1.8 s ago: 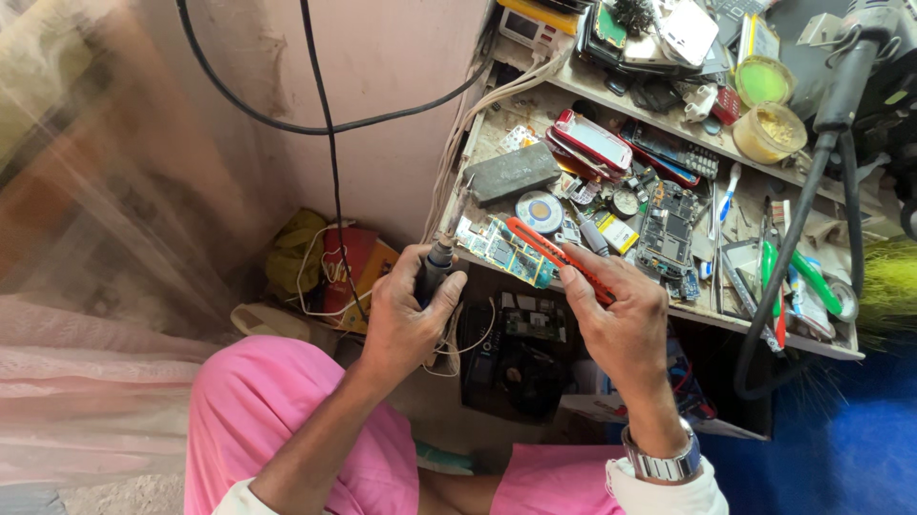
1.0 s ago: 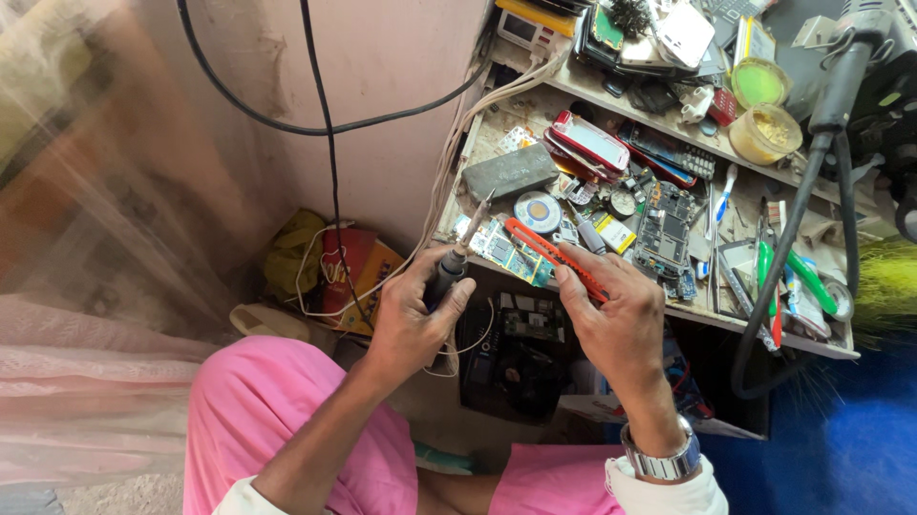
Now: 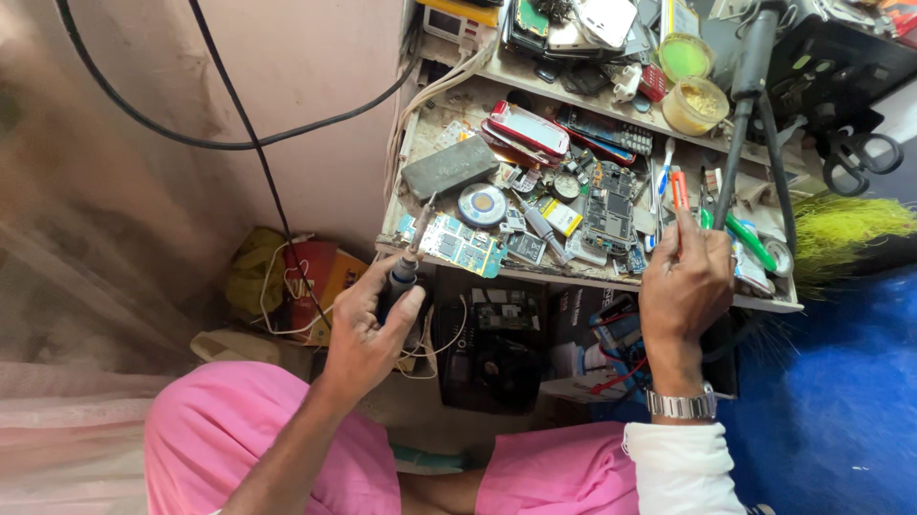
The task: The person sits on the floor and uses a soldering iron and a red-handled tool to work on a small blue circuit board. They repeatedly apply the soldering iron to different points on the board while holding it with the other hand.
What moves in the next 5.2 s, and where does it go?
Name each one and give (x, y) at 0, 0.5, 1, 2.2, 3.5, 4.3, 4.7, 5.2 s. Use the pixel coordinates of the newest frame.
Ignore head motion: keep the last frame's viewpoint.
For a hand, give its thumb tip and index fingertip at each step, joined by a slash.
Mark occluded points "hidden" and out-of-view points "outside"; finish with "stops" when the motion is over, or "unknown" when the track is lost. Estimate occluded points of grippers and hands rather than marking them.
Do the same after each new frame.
blue-handled soldering iron: (398, 282) (432, 277) (505, 331) (520, 201) (527, 198) (502, 143) (563, 251) (541, 265)
red-orange utility knife: (681, 212) (671, 234) stops
small blue circuit board: (454, 243) (454, 243) (454, 243) (384, 259) (366, 260) (364, 267) (396, 274) (402, 269)
left hand: (415, 292)/(415, 259) (434, 303)/(392, 237) (495, 395)/(461, 295) (386, 279)/(399, 272) (358, 269)/(364, 284) (361, 278)/(367, 285) (386, 274)/(370, 288) (396, 271)/(381, 237)
right hand: (670, 231)/(682, 212) (653, 257)/(664, 238) (490, 376)/(495, 338) (461, 226)/(504, 194) (471, 221)/(492, 197) (474, 177)/(481, 144) (570, 274)/(573, 218) (538, 267)/(545, 248)

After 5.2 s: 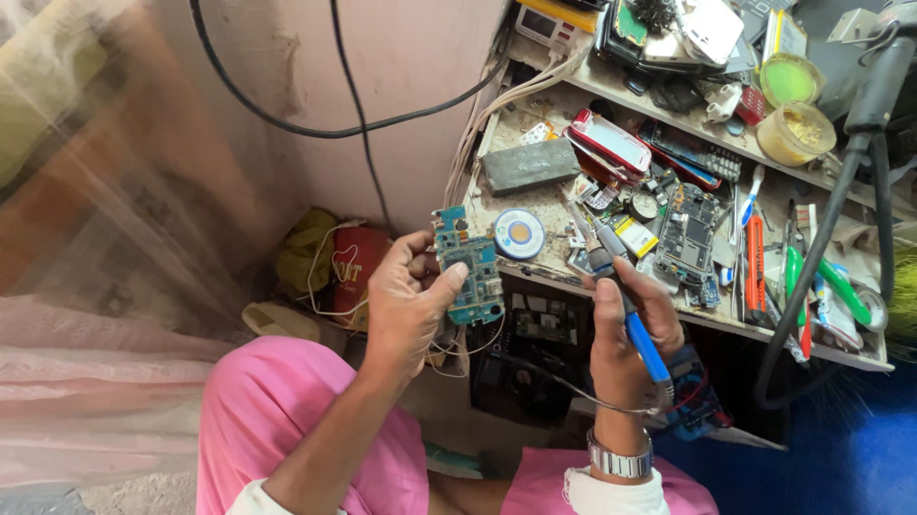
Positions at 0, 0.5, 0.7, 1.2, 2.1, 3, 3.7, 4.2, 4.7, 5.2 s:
blue-handled soldering iron: (610, 280) (607, 281) (643, 301) (624, 297) (590, 287) (605, 288) (602, 282) (596, 280) (596, 280) (609, 280)
small blue circuit board: (467, 267) (462, 277) (461, 291) (456, 291) (465, 285) stops
right hand: (608, 283)/(617, 263) (601, 285)/(626, 284) (637, 307)/(655, 300) (642, 322)/(640, 289) (578, 290)/(594, 266) (598, 292)/(609, 271) (597, 280)/(608, 263) (587, 277)/(598, 260) (589, 275)/(600, 258) (608, 281)/(617, 264)

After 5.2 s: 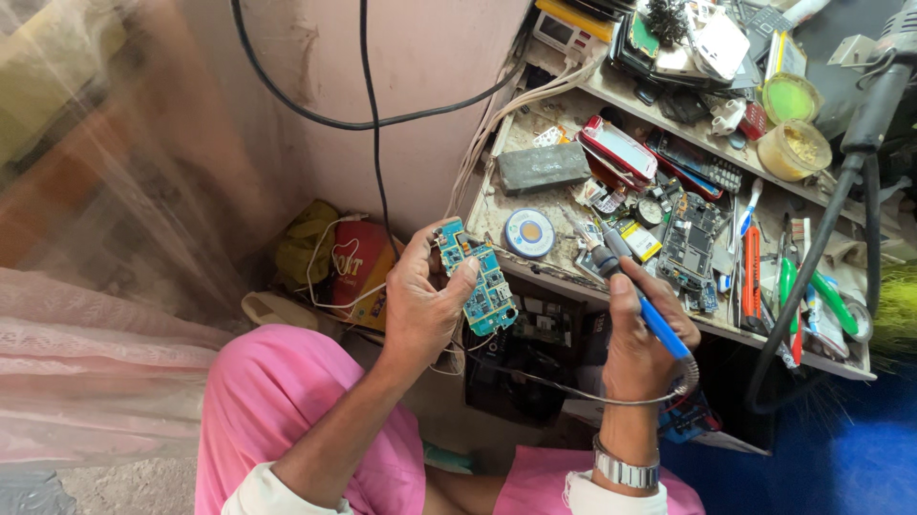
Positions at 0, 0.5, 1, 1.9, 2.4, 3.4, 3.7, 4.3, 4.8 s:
blue-handled soldering iron: (619, 280) (579, 320) (560, 322) stops
right hand: (618, 281)/(626, 265) (577, 323)/(581, 302) (555, 325)/(561, 303) (547, 333)/(553, 310) stops

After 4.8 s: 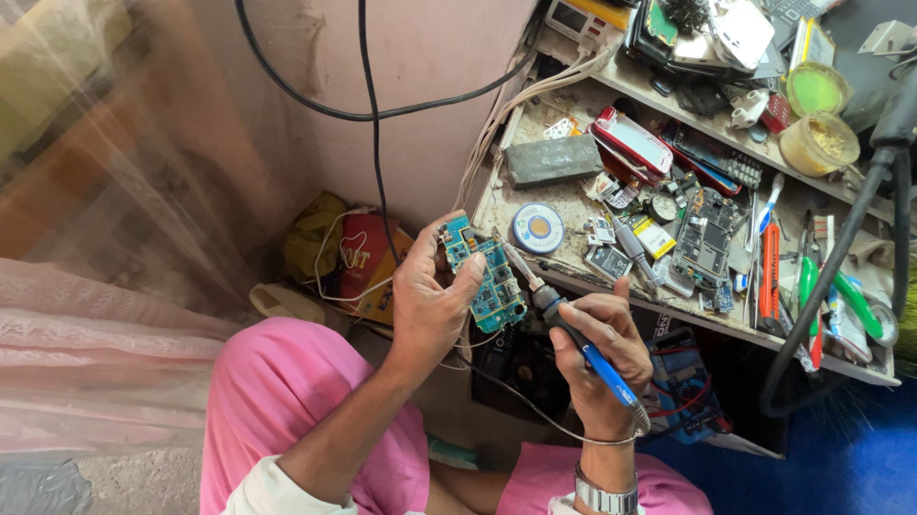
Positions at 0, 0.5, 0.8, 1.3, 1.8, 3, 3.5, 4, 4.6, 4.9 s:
blue-handled soldering iron: (563, 319) (567, 322) (564, 323) (561, 322) (564, 323) (604, 329) (615, 357) (619, 346) (616, 283) (609, 282)
right hand: (553, 333)/(560, 311) (558, 335)/(568, 307) (553, 337)/(564, 311) (551, 337)/(561, 313) (551, 337)/(562, 314) (592, 338)/(614, 311) (596, 354)/(621, 342) (609, 356)/(626, 334) (609, 284)/(622, 262) (600, 287)/(613, 265)

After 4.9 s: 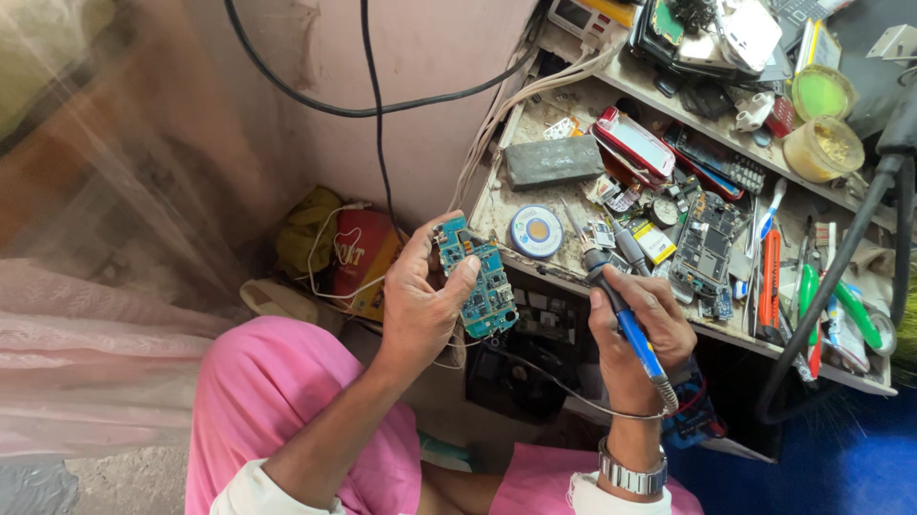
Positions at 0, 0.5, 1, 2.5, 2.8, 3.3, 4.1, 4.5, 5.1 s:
blue-handled soldering iron: (608, 285) (605, 285) (642, 320) (559, 326) stops
right hand: (598, 290)/(612, 268) (594, 287)/(608, 265) (642, 321)/(651, 302) (558, 329)/(561, 308) stops

